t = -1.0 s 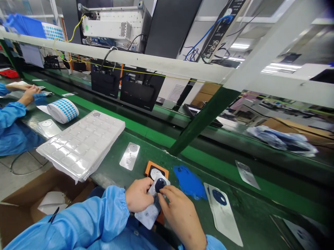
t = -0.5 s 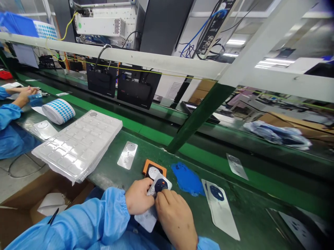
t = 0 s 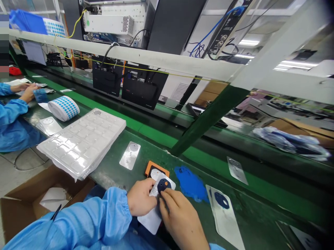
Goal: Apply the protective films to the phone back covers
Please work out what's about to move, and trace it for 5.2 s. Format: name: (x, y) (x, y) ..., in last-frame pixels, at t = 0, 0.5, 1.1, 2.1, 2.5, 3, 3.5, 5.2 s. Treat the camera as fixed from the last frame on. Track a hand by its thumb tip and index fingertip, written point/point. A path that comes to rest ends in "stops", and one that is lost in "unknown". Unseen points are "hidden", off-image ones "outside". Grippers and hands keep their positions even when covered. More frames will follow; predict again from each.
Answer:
silver phone back cover: (157, 205) (156, 203) (176, 209) (158, 189) (156, 190) (154, 200) (157, 191) hidden
round camera lens cover: (98, 112) (98, 112) (98, 112) (98, 112) (98, 112) (98, 112) (98, 112) (106, 105)
round blue protective film: (164, 185) (193, 183) hidden hidden hidden hidden hidden hidden
left hand: (156, 199)/(163, 189) (152, 198)/(158, 187) (172, 206)/(178, 197) (142, 180)/(145, 175) (148, 176)/(154, 173) (154, 187)/(150, 183) (152, 195)/(152, 189) (113, 102)/(111, 104)
right hand: (165, 199)/(162, 194) (192, 181)/(189, 182) (161, 223)/(172, 199) (167, 198)/(152, 182) (164, 202)/(152, 183) (147, 159)/(148, 153) (163, 189)/(166, 188) unknown

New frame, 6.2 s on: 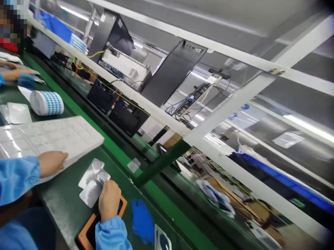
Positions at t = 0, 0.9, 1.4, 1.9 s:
round camera lens cover: (104, 182) (119, 199) stops
empty clear plastic tray: (50, 142) (61, 139) (64, 135) (68, 130)
left hand: (65, 166)/(66, 162) (60, 151)/(66, 148) (60, 142)/(65, 139) (58, 142)/(62, 140)
right hand: (108, 185)/(106, 184) (127, 202)/(121, 199) (118, 205)/(115, 202) (115, 204)/(113, 199)

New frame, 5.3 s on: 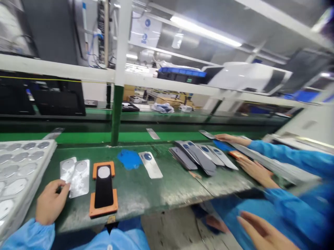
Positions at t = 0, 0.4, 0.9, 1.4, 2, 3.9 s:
silver phone back cover: (151, 165) (151, 165) (152, 164) (148, 158) (99, 210) (116, 189)
round blue protective film: (147, 157) (147, 157) (148, 156) (147, 146) (100, 187) hidden
left hand: (69, 185)/(66, 185) (66, 185)/(67, 187) (66, 183)/(66, 186) (92, 187)/(91, 184) (97, 205)/(104, 186) (111, 195)/(112, 179)

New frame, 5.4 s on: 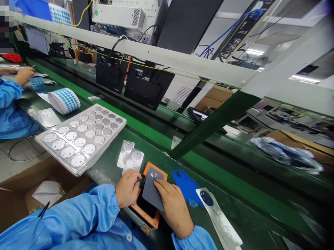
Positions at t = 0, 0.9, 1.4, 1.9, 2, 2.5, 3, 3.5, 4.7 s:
silver phone back cover: (153, 189) (151, 194) (150, 194) (149, 198) (149, 198) (151, 192) (153, 193) (129, 168) (127, 153)
left hand: (136, 183)/(142, 180) (153, 178)/(158, 174) (154, 180)/(155, 173) (146, 186)/(142, 174) (146, 189)/(142, 176) (145, 196)/(145, 187) (153, 194)/(156, 189) (123, 161)/(123, 154) (72, 156)/(74, 154)
right hand: (163, 197)/(153, 182) (166, 194)/(154, 180) (158, 180)/(157, 173) (143, 158)/(148, 151) (141, 160)/(146, 151) (174, 173)/(174, 168) (148, 204)/(154, 186) (120, 180)/(130, 164) (155, 178)/(156, 175)

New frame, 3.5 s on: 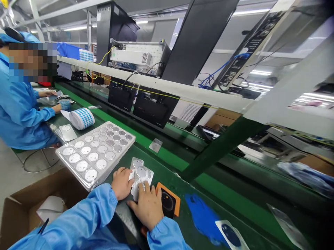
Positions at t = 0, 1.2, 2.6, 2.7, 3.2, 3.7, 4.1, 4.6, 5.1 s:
silver phone back cover: (139, 187) (136, 170) stops
silver phone back cover: (233, 237) (233, 237) (233, 237) (233, 237) (233, 237) (233, 237) (233, 237) outside outside
round camera lens cover: (91, 174) (91, 174) (92, 173) (92, 173) (103, 178) (167, 198) (165, 199) (170, 200) (167, 199)
round blue protective film: (231, 235) (231, 235) (231, 235) (231, 235) (231, 235) (231, 235) (231, 235) (231, 235) (239, 239)
left hand: (132, 179)/(133, 172) (86, 169)/(88, 167) (91, 177)/(89, 170) (92, 176)/(90, 169) (105, 176)/(105, 172) (155, 195)/(155, 188) (156, 200)/(159, 198) (162, 205)/(167, 205) (158, 204)/(161, 204)
right hand: (129, 200)/(139, 183) (166, 201)/(167, 198) (171, 207)/(170, 201) (170, 207)/(169, 201) (163, 207)/(162, 199) (176, 207)/(169, 199) (168, 210)/(165, 202) unknown

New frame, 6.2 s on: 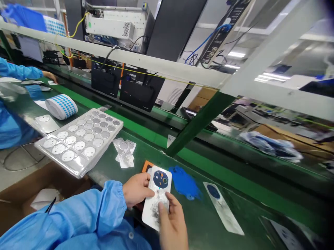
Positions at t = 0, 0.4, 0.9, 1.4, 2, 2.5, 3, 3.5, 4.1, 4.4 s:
silver phone back cover: (157, 198) (147, 201) (145, 204) (147, 206) (151, 208) (173, 206) (157, 183) (154, 182) (152, 182) (150, 185)
round blue protective film: (161, 179) (153, 185) (153, 189) (154, 189) (178, 177) hidden hidden hidden hidden hidden
left hand: (156, 195)/(158, 184) (144, 199)/(150, 189) (144, 201)/(150, 191) (147, 203)/(153, 191) (146, 200)/(150, 189) (168, 212)/(174, 200) (137, 182)/(143, 176) (137, 181)/(142, 176) (143, 176)/(149, 172) (150, 179)/(153, 174)
right hand: (163, 202)/(168, 190) (152, 195)/(151, 190) (154, 197)/(150, 195) (152, 202)/(149, 205) (190, 176)/(187, 178) (168, 215)/(169, 197) (162, 187)/(153, 176) (159, 187)/(150, 177) (158, 190)/(149, 180) (156, 209)/(151, 179)

